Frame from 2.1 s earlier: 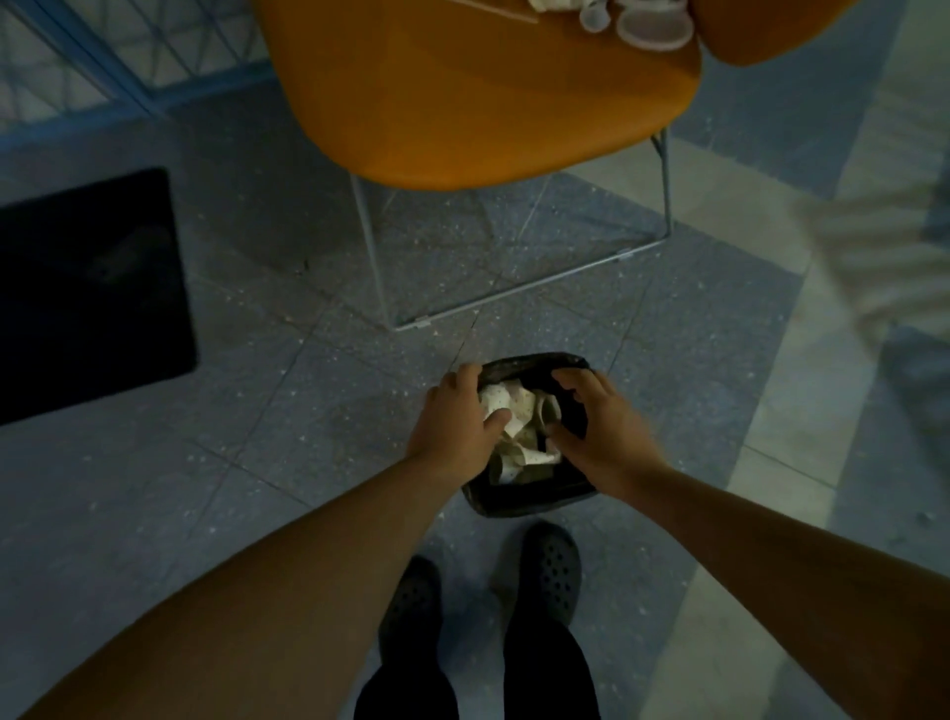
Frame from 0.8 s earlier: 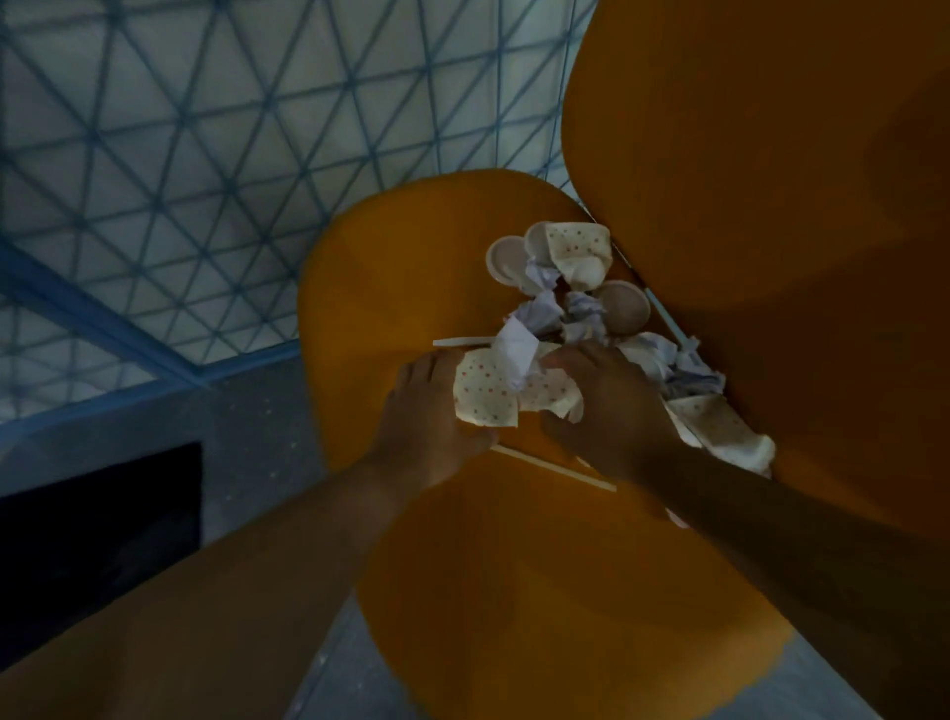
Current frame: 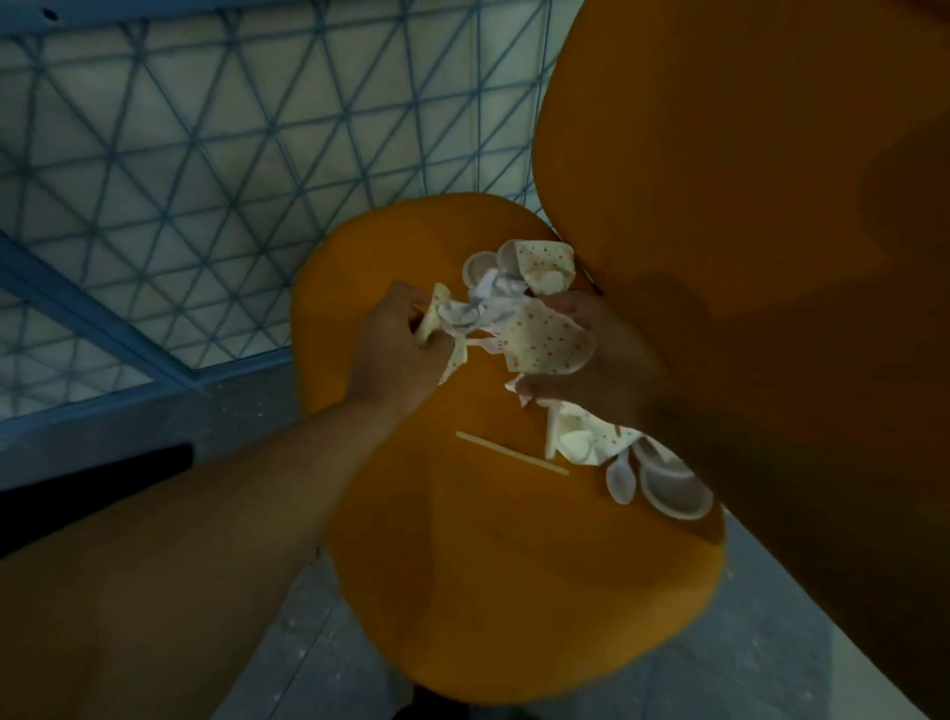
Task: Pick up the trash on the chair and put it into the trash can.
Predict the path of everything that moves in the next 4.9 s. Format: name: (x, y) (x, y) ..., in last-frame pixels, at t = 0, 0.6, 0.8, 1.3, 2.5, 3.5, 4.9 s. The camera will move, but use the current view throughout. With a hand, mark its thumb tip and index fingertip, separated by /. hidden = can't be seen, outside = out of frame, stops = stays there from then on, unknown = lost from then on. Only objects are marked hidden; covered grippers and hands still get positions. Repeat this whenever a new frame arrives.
crushed dotted paper cup: (442, 330) (515, 675) outside outside hidden hidden outside
crushed dotted paper cup: (545, 338) (634, 664) outside outside hidden hidden outside
crumpled white paper: (478, 313) (435, 386) (435, 386) (435, 386) (435, 386) (439, 364) outside
crumpled paper ball: (504, 318) (504, 318) (504, 318) (504, 318) (504, 318) (500, 325) outside
left hand: (445, 328)/(432, 298) (529, 676)/(496, 617) outside outside (530, 522)/(521, 477) (448, 374)/(446, 351) outside
right hand: (516, 385)/(540, 300) outside/(645, 629) outside outside (611, 614)/(622, 537) (502, 332)/(495, 314) outside

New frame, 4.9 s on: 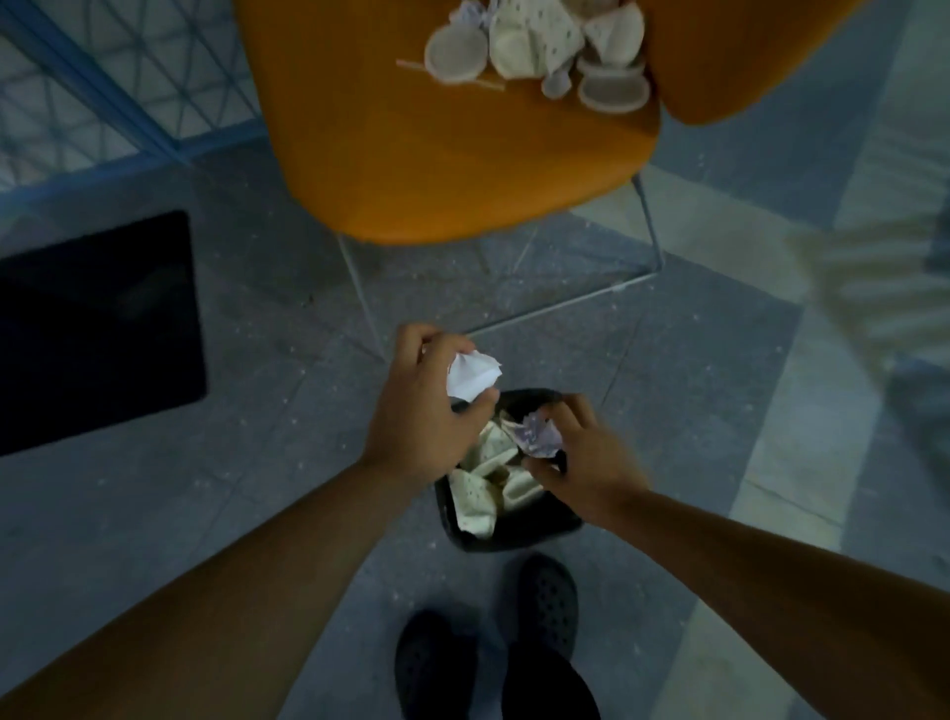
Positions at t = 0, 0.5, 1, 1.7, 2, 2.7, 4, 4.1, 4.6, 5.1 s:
crumpled white paper: (472, 374) (513, 430) (501, 419) stops
crumpled paper ball: outside outside outside outside outside outside (462, 322) (462, 381) (489, 476) (489, 476)
crushed dotted paper cup: outside outside outside outside outside outside (550, 333) (547, 372) (528, 457) (529, 451)
left hand: (495, 392)/(473, 356) (531, 457)/(498, 412) (485, 274)/(473, 243) outside outside outside (486, 326)/(470, 300) (488, 390)/(466, 368) (469, 440)/(453, 408) (486, 136)/(476, 104)
right hand: (527, 459)/(537, 417) (534, 473)/(546, 418) (512, 306)/(512, 259) outside outside outside (580, 369)/(568, 340) (574, 404)/(564, 376) (520, 490)/(528, 433) (538, 231)/(529, 198)

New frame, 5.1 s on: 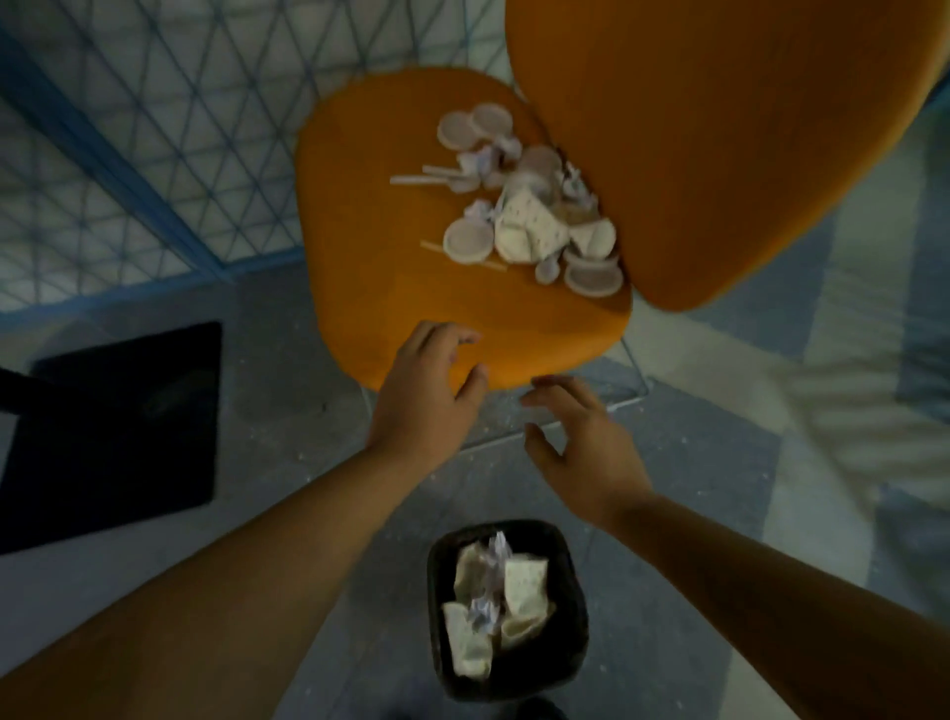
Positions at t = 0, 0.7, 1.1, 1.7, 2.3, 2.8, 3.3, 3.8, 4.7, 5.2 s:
small clear plastic lid: (457, 131) (457, 131) (457, 131) (456, 139) (433, 168) (468, 455) (459, 589) (471, 573) stops
small clear plastic lid: (491, 120) (491, 120) (491, 120) (497, 130) (505, 173) (533, 493) (502, 607) hidden hidden hidden
left hand: (487, 357)/(480, 332) (429, 139)/(425, 119) (468, 129)/(455, 92) (462, 139)/(444, 112) (456, 171)/(421, 122) (495, 469)/(478, 407) (461, 630)/(461, 563) (428, 576)/(434, 526) (436, 265)/(436, 225) (425, 176)/(435, 144)
right hand: (527, 424)/(520, 395) (481, 168)/(489, 151) (485, 124)/(494, 86) (481, 139)/(497, 103) (479, 186)/(505, 129) (514, 511)/(521, 444) (489, 645)/(496, 572) (480, 614)/(486, 543) (493, 292)/(491, 249) (442, 261)/(444, 206)

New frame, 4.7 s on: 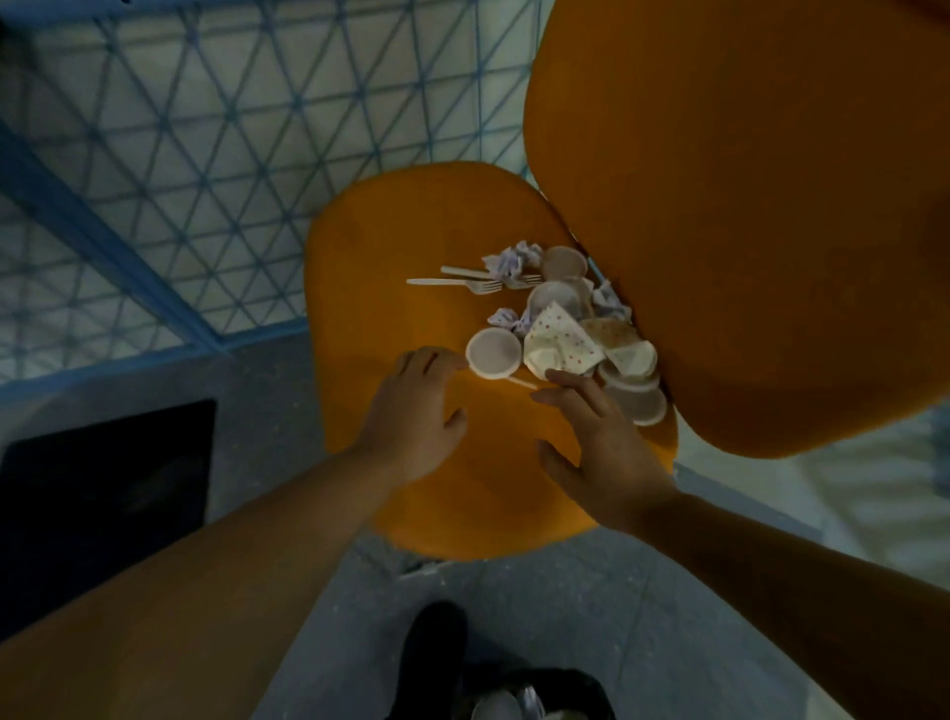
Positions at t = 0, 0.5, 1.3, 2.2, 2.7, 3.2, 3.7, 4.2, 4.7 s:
pair of white plastic forks: (468, 279) (468, 279) (459, 297) (521, 654) (556, 715) (520, 712) (519, 698) stops
round translucent plastic lid: (494, 353) (494, 353) (499, 340) (658, 681) outside outside outside stops
left hand: (468, 403)/(466, 356) (445, 278)/(456, 243) (422, 304)/(426, 298) (489, 676)/(477, 690) outside outside outside (486, 563)/(495, 517) (468, 375)/(476, 348)
right hand: (536, 442)/(533, 391) (466, 378)/(467, 314) (482, 357)/(484, 302) outside/(648, 629) outside outside outside (568, 634)/(553, 580) (537, 401)/(544, 361)

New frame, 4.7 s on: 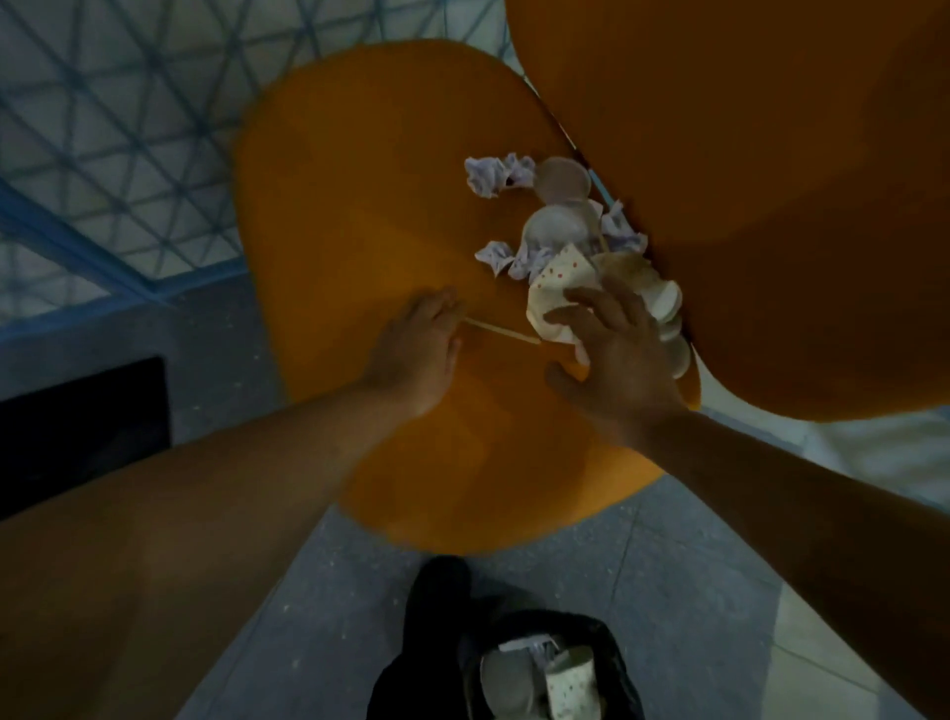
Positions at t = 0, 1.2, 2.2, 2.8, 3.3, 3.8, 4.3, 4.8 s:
wooden stir stick: (500, 331) (510, 575) (486, 693) stops
crushed dotted paper cup: (563, 294) (592, 519) outside stops
white plastic spoon: (595, 348) (595, 348) (595, 348) (595, 348) (595, 348) (588, 344) (545, 378) (496, 463)
stacked clear plastic lids: (672, 350) (672, 350) (672, 350) (672, 350) (672, 350) (627, 329) (626, 370) (608, 461)
left hand: (458, 335)/(464, 298) (474, 588)/(467, 592) outside/(508, 676) (533, 651)/(532, 589) (611, 409)/(592, 360) (599, 362)/(592, 361) (558, 408)/(550, 391) (517, 492)/(504, 471)
right hand: (546, 366)/(551, 315) (614, 581)/(602, 519) outside/(557, 690) (627, 688)/(616, 624) (647, 422)/(657, 351) (629, 389)/(631, 350) (626, 397)/(624, 388) (607, 492)/(613, 474)

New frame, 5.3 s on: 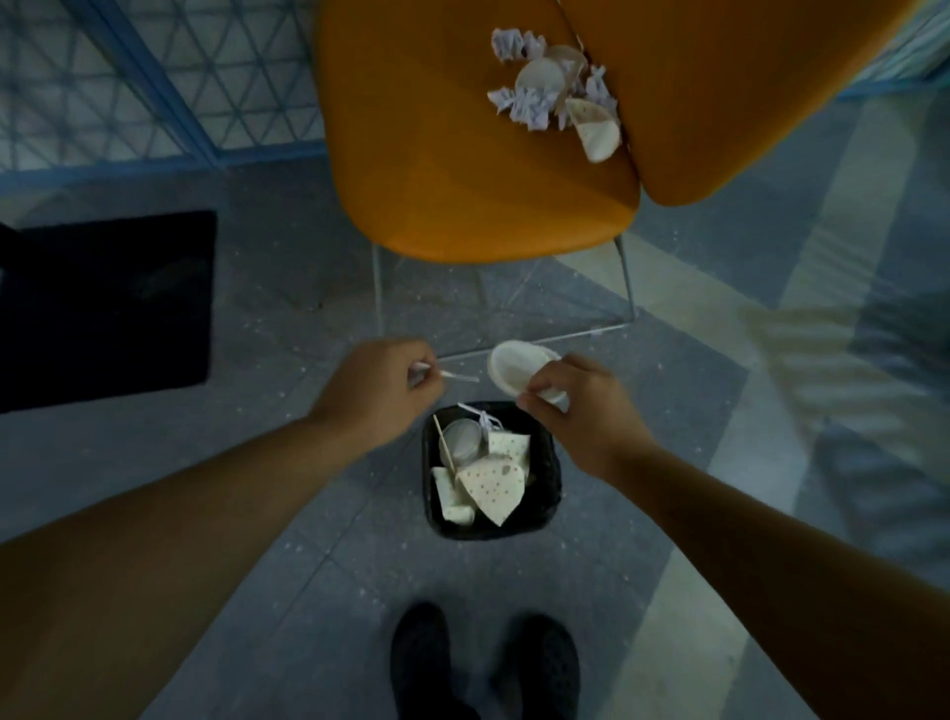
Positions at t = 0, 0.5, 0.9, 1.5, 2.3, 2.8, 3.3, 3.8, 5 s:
stacked clear plastic lids: (524, 368) (521, 463) (541, 489) (526, 476) (532, 455) stops
crumpled paper wad: (518, 45) (518, 45) (518, 45) (518, 45) (518, 45) (518, 45) (518, 45) (534, 42) (528, 231)
crumpled paper ball: (533, 107) (533, 107) (533, 107) (533, 107) (533, 107) (533, 107) (533, 107) (526, 102) (590, 314)
left hand: (435, 372)/(423, 388) (463, 491)/(455, 495) (468, 463)/(465, 436) (487, 445)/(486, 427) (433, 151)/(436, 127) (465, 53)/(469, 26) (491, 19)/outside (513, 66)/(546, 46) (542, 244)/(543, 213)
right hand: (524, 395)/(532, 390) (525, 486)/(532, 475) (552, 498)/(547, 476) (529, 468)/(510, 447) (503, 162)/(503, 151) (532, 110)/(538, 94) (515, 81)/(524, 56) (522, 118)/(518, 96) (560, 311)/(572, 286)

